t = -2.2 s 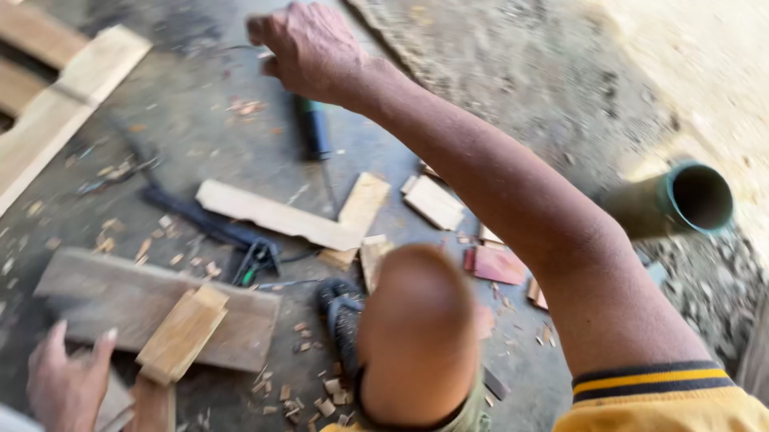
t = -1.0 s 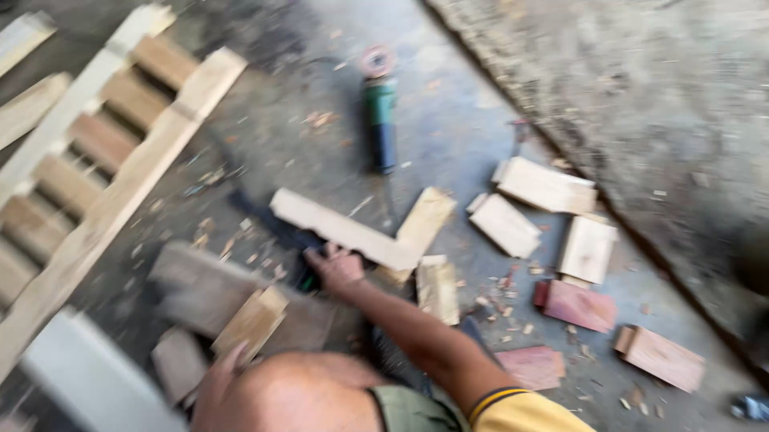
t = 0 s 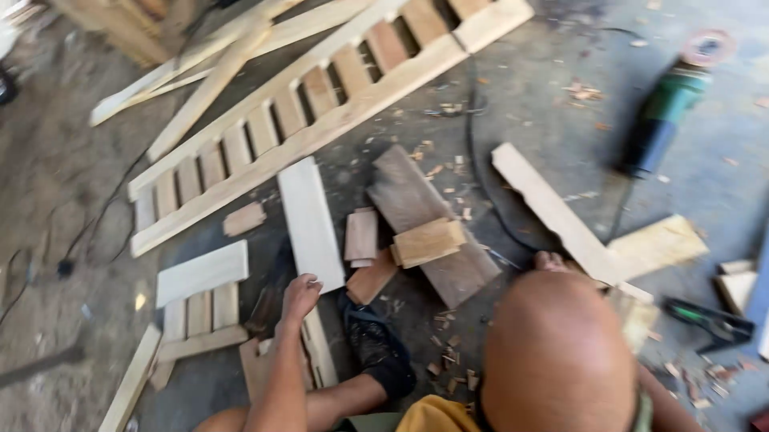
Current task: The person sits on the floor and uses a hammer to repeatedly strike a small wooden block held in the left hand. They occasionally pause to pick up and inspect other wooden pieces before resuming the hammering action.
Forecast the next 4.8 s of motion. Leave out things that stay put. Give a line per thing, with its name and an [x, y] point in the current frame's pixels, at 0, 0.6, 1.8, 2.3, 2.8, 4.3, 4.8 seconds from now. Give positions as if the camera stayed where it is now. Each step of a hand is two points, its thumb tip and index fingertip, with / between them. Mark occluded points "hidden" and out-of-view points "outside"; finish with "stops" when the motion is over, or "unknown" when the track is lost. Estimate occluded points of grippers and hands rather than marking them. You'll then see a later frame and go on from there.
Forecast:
claw hammer: [593, 421] [593, 421] hidden hidden [695, 190] [660, 278] [660, 271]
wooden-handled machete: [269, 298] hidden [229, 289] [248, 310] [243, 288] [357, 266] [399, 178]
left hand: [322, 280]/[317, 275] [341, 294]/[337, 291] [233, 317]/[232, 319] [328, 301]/[294, 295] [234, 298]/[214, 302] [430, 265]/[416, 225] [423, 192]/[418, 168]
right hand: [542, 275]/[555, 258] [645, 310]/[665, 304] unknown

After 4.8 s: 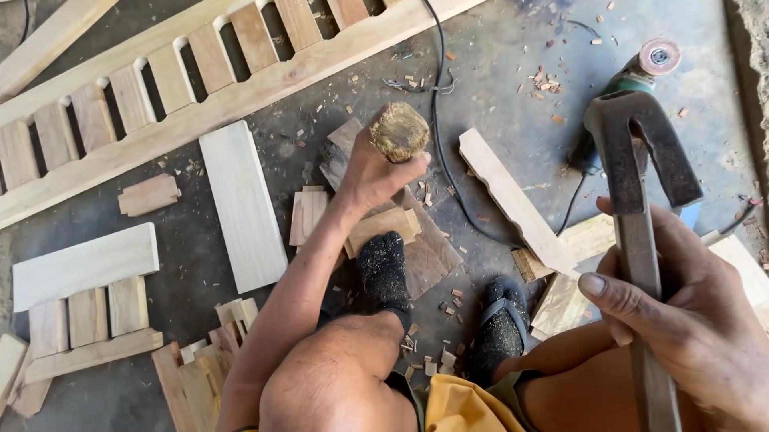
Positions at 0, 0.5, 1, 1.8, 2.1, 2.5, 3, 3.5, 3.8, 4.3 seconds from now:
claw hammer: [639, 240] [619, 252] [613, 246] [611, 247] [613, 249] [611, 251] [607, 250] [604, 251] [602, 253] [595, 258]
wooden-handled machete: [396, 144] [433, 172] [430, 177] [429, 173] [429, 170] [415, 157] [421, 164] stops
left hand: [425, 160]/[419, 134] [466, 189]/[453, 168] [462, 189]/[445, 172] [460, 185]/[444, 170] [459, 181]/[445, 167] [449, 164]/[438, 152] [449, 179]/[451, 173] [446, 182]/[453, 180] [448, 180]/[449, 169] [445, 187]/[457, 183]
right hand: [581, 284]/[597, 222] [564, 285]/[580, 217] [562, 282]/[573, 216] [562, 283]/[574, 219] [562, 283]/[577, 217] [563, 286]/[576, 222] [561, 285]/[575, 223] [557, 286]/[569, 241] [557, 286]/[570, 242] [556, 289]/[567, 234]

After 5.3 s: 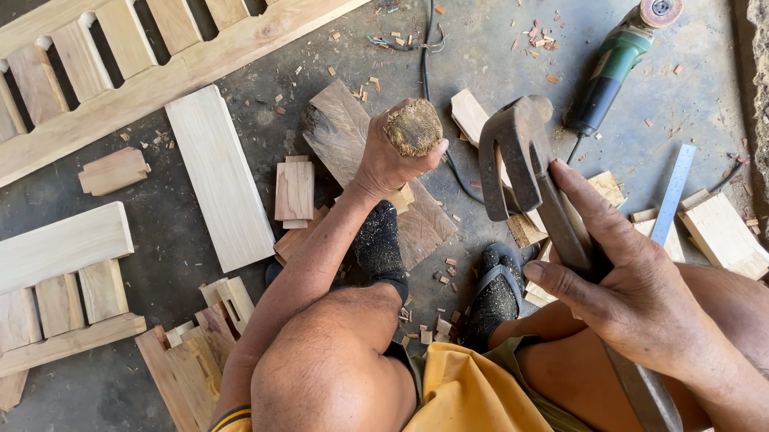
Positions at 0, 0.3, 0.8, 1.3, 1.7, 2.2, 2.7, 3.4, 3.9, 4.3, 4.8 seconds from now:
claw hammer: [571, 240] [568, 242] [567, 243] [559, 236] [478, 152] [628, 79] [556, 34] [467, 69] [453, 113] [479, 150] [502, 153]
wooden-handled machete: [411, 133] [407, 130] [407, 129] [406, 129] [393, 131] [406, 133] [407, 125] [408, 119] [399, 133] [354, 88] [396, 116]
left hand: [437, 151]/[449, 144] [432, 147]/[445, 142] [435, 139]/[435, 131] [435, 141]/[436, 134] [438, 148]/[433, 127] [437, 143]/[428, 134] [433, 144]/[425, 133] [428, 138]/[429, 124] [427, 144]/[411, 126] [400, 83]/[378, 77] [432, 113]/[423, 104]
right hand: [538, 276]/[562, 172] [536, 278]/[560, 176] [534, 279]/[557, 177] [526, 273]/[550, 169] [497, 212]/[505, 127] [576, 147]/[637, 21] [514, 144]/[496, 31] [503, 132]/[501, 59] [486, 161]/[460, 90] [483, 196]/[470, 95] [496, 194]/[509, 80]

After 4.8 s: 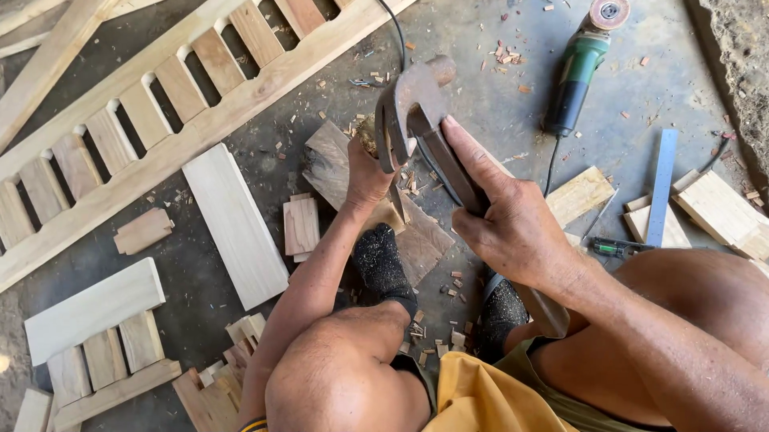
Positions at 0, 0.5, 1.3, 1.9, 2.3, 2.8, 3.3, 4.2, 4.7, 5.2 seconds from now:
claw hammer: [463, 180] [462, 186] [463, 187] [462, 187] [462, 189] [456, 193] [444, 199] [437, 197] [423, 196] [424, 196]
wooden-handled machete: [377, 154] [375, 153] [375, 157] [381, 166] [397, 170] [401, 173] [395, 187] [395, 194] hidden hidden
left hand: [410, 147]/[401, 140] [399, 145]/[397, 141] [409, 148]/[404, 146] [421, 162]/[411, 152] [424, 177]/[428, 173] [422, 180]/[428, 178] [434, 184]/[413, 151] [427, 179]/[421, 168] [390, 173]/[409, 157] [406, 171]/[395, 162]
right hand: [465, 217]/[456, 118] [465, 220]/[454, 125] [466, 221]/[454, 127] [468, 218]/[454, 128] [470, 220]/[453, 134] [468, 224]/[445, 138] [469, 230]/[436, 158] [464, 213]/[415, 162] [460, 228]/[409, 179] [448, 233]/[404, 179]

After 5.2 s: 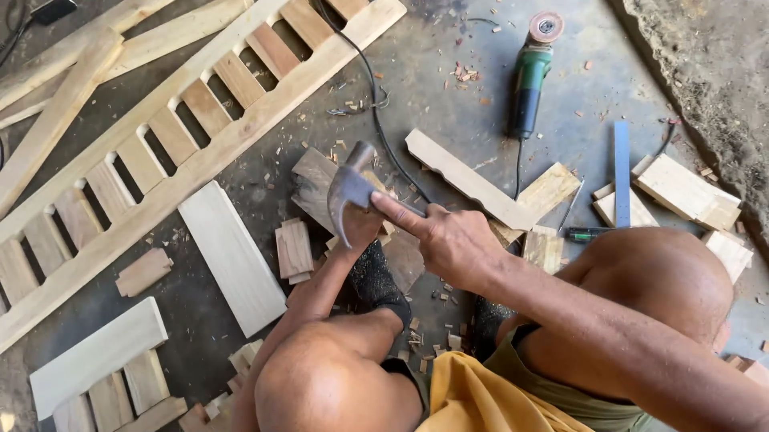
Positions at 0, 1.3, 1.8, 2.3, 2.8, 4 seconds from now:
claw hammer: [399, 211] [425, 217] [411, 216] [409, 220] [412, 221] [464, 230]
wooden-handled machete: hidden [359, 187] [369, 210] [370, 219] [309, 177] [333, 256]
small tan wooden block with tenons: [343, 239] [343, 239] [343, 239] [343, 239] [343, 239] [362, 246]
left hand: [385, 191]/[374, 183] [392, 186]/[382, 168] [406, 203]/[387, 181] [404, 210]/[389, 189] [352, 173]/[344, 170] [345, 267]/[329, 254]
right hand: [427, 244]/[378, 197] [444, 248]/[413, 177] [442, 249]/[397, 193] [443, 255]/[391, 199] [439, 246]/[399, 189] [462, 260]/[446, 172]

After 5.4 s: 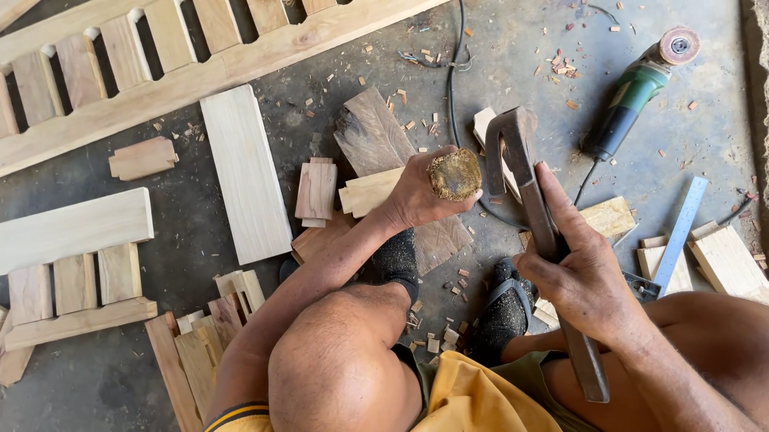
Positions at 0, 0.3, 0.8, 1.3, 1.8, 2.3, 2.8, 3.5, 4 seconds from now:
claw hammer: [544, 238] [541, 238] [543, 239] [536, 240] [495, 225] [494, 226] [541, 228] [528, 233] [528, 235]
wooden-handled machete: [453, 176] [452, 178] [452, 175] [447, 167] [435, 180] [399, 171] [370, 164] [418, 138] [434, 161]
left hand: [478, 197]/[470, 175] [478, 197]/[470, 173] [476, 196]/[472, 175] [468, 185]/[464, 174] [466, 200]/[464, 162] [462, 200]/[457, 165] [424, 153]/[418, 132] [436, 155]/[425, 130] [462, 182]/[452, 147]
right hand: [520, 260]/[545, 166] [519, 261]/[542, 168] [521, 262]/[543, 170] [518, 267]/[535, 177] [514, 260]/[494, 190] [511, 264]/[489, 191] [538, 265]/[552, 181] [522, 275]/[539, 190] [519, 273]/[536, 188]

